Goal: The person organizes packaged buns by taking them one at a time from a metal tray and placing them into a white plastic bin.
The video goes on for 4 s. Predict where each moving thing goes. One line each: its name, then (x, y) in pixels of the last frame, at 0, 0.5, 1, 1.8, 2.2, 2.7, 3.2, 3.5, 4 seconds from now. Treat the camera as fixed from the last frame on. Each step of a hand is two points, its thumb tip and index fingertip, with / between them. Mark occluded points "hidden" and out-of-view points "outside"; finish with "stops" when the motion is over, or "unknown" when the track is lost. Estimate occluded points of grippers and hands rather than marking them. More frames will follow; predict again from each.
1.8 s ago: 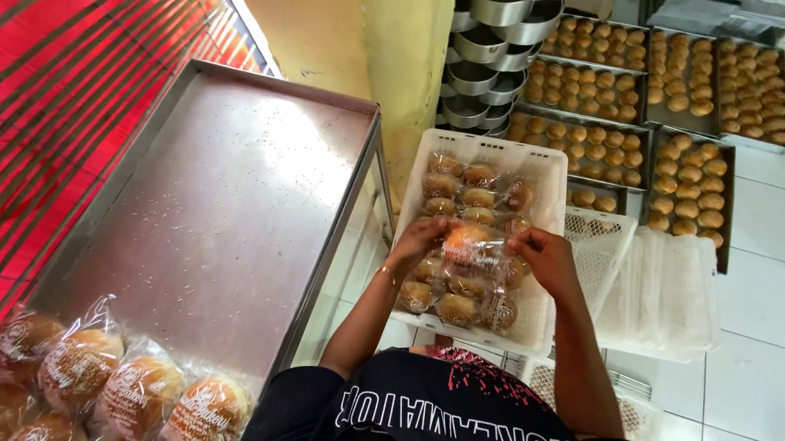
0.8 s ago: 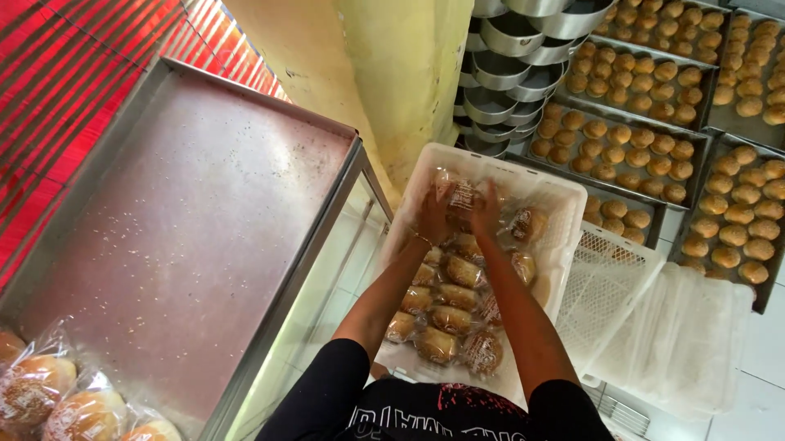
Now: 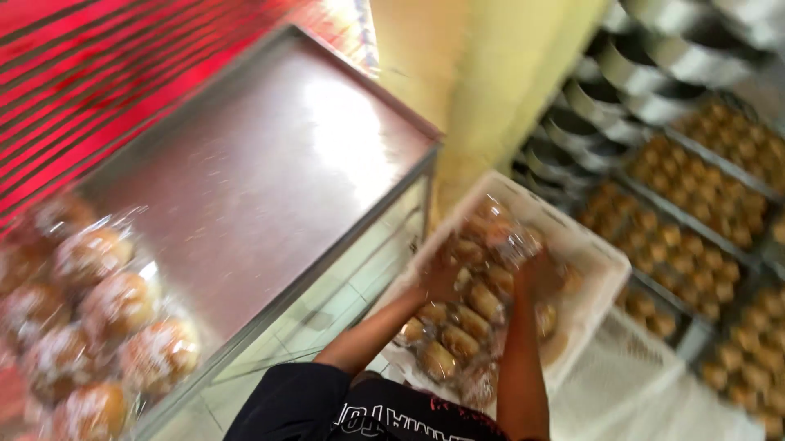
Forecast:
plastic-wrapped bun: (159, 353) (159, 353) (159, 353) (202, 371) (288, 329) (429, 346) (495, 326) (487, 316) (480, 308)
left hand: (472, 290)/(474, 255) (347, 353)/(345, 308) outside/(99, 426) outside (214, 413)/(225, 390) (395, 329)/(399, 352) (470, 296)/(475, 297) (479, 316)/(462, 281) (451, 313)/(472, 289)
right hand: (533, 263)/(538, 250) (465, 233)/(469, 212) (204, 382)/(205, 344) (228, 361)/(221, 364) (312, 319)/(316, 322) (477, 330)/(484, 324) (536, 329)/(526, 332) (521, 309)/(515, 313) (511, 303)/(523, 305)

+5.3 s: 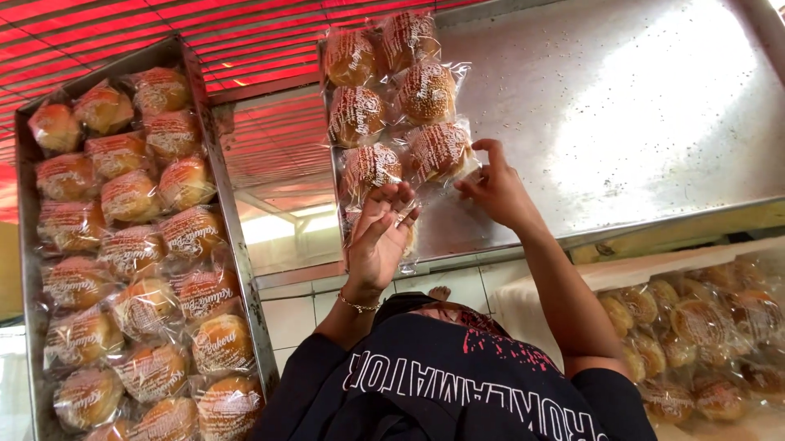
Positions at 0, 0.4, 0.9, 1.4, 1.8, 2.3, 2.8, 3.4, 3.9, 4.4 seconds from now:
plastic-wrapped bun: (438, 151) (488, 155) (572, 208) (595, 256) (686, 320) (771, 364) outside (769, 334) (725, 349) (709, 353)
plastic-wrapped sesame bun: (427, 93) (473, 101) (520, 160) (538, 176) (541, 188) stops
left hand: (389, 213)/(393, 187) (439, 212)/(437, 184) (493, 221)/(530, 235) (545, 207)/(569, 189) (610, 234)/(615, 187) (731, 304)/(743, 296) (771, 326)/(771, 320) (740, 270)/(738, 292) (713, 311)/(711, 318) (704, 326)/(704, 330)
right hand: (459, 183)/(471, 150) (524, 175)/(520, 161) (628, 212)/(618, 199) (655, 263)/(650, 258) (752, 327)/(751, 340) outside outside outside (753, 388)/(754, 361) (709, 399)/(723, 379)

